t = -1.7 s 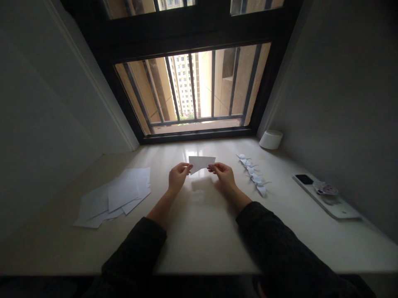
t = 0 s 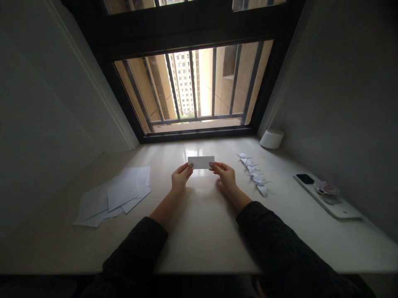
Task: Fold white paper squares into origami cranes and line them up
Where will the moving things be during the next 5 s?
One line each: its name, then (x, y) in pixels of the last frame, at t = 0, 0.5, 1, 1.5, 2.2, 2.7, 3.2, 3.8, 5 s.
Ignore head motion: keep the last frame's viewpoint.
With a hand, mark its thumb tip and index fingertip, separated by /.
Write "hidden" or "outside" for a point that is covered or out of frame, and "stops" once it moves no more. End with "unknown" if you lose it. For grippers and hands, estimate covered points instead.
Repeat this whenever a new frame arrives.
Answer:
left hand: (193, 165)/(189, 163) (193, 165)/(189, 164) (196, 167)/(193, 168) (198, 171)/(197, 173) (200, 169)/(199, 173) (198, 168)/(196, 172) (196, 167)/(195, 170) (193, 169)/(191, 171) (192, 165)/(192, 166)
right hand: (212, 164)/(212, 163) (212, 163)/(212, 164) (213, 163)/(214, 164) (214, 163)/(215, 164) (202, 172)/(203, 174) (212, 165)/(212, 166) (212, 165)/(210, 167) (207, 171)/(209, 170) (204, 172)/(206, 176)

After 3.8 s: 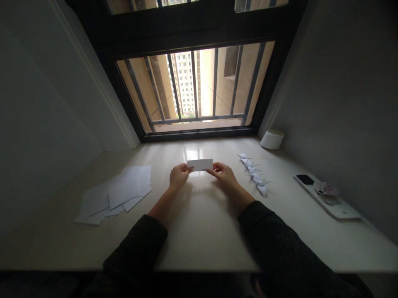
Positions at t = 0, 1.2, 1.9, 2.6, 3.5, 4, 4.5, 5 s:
left hand: (194, 168)/(192, 170) (193, 164)/(193, 166) (196, 166)/(196, 169) (196, 168)/(195, 171) (204, 170)/(204, 170) (202, 169)/(203, 169) (199, 169)/(199, 172) (195, 166)/(196, 169)
right hand: (208, 170)/(210, 169) (205, 171)/(207, 175) (213, 164)/(213, 171) (213, 165)/(211, 161) (205, 171)/(205, 170) (204, 173)/(205, 173) (212, 164)/(212, 165) (215, 163)/(216, 165)

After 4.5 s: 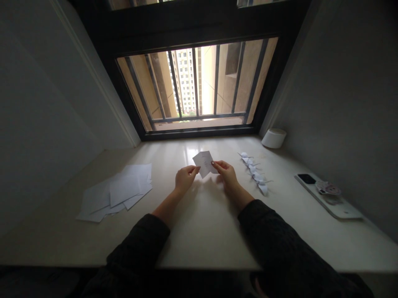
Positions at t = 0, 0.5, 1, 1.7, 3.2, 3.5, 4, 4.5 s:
left hand: (199, 168)/(200, 171) (195, 165)/(196, 168) (195, 165)/(195, 162) (192, 162)/(196, 160) (197, 164)/(192, 160) (196, 164)/(196, 163) stops

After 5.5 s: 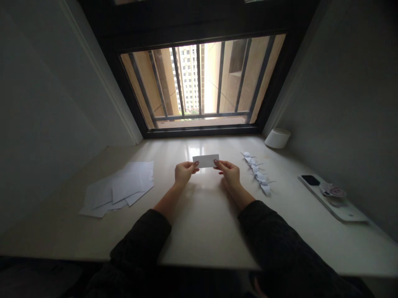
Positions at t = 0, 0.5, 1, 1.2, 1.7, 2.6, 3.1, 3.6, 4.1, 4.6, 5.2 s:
left hand: (199, 162)/(198, 165) (202, 165)/(200, 167) (201, 164)/(200, 165) (202, 164)/(201, 166) (203, 164)/(202, 167) (199, 162)/(198, 164) (195, 161)/(195, 163) (194, 162)/(193, 163) (202, 167)/(203, 168) (191, 159)/(191, 160) (198, 164)/(196, 167)
right hand: (216, 160)/(217, 162) (217, 161)/(218, 163) (213, 162)/(213, 162) (207, 167)/(207, 169) (205, 168)/(205, 170) (216, 162)/(216, 164) (214, 163)/(212, 166) (207, 172)/(211, 176) (206, 170)/(206, 174) (204, 171)/(206, 175) (215, 162)/(215, 167)

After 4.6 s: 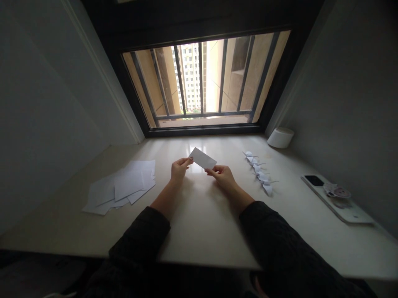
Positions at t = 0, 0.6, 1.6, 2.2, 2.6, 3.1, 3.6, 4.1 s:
left hand: (192, 158)/(192, 159) (199, 163)/(197, 166) (192, 158)/(192, 155) (196, 161)/(194, 157) (196, 161)/(193, 159) (196, 162)/(195, 165) (193, 159)/(194, 162) (196, 160)/(198, 162)
right hand: (206, 170)/(207, 174) (216, 162)/(216, 166) (216, 161)/(215, 166) (215, 162)/(215, 168) (215, 162)/(215, 168) (211, 166)/(218, 152) (217, 160)/(216, 165) (217, 160)/(217, 159)

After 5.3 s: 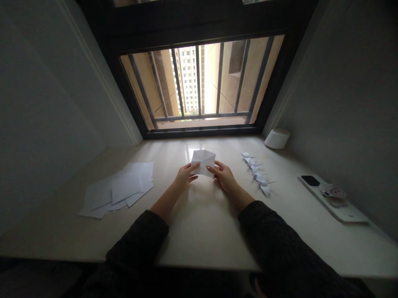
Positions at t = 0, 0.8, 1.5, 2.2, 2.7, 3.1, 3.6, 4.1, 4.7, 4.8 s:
small white origami paper square: (203, 163) (205, 163) (208, 162) (211, 163) (206, 164) (205, 165) (205, 166) (211, 168) stops
left hand: (199, 163)/(199, 164) (201, 166)/(201, 165) (203, 170)/(199, 158) (202, 166)/(202, 161) (201, 164)/(195, 157) (200, 165)/(195, 159) (201, 165)/(193, 158) (204, 169)/(204, 165) stops
right hand: (208, 167)/(207, 162) (209, 168)/(209, 162) (208, 169)/(209, 163) (207, 170)/(206, 168) (208, 168)/(204, 169) (207, 170)/(204, 170) (207, 169)/(205, 170) (210, 166)/(209, 165) (208, 168)/(208, 170) (208, 168)/(208, 170)

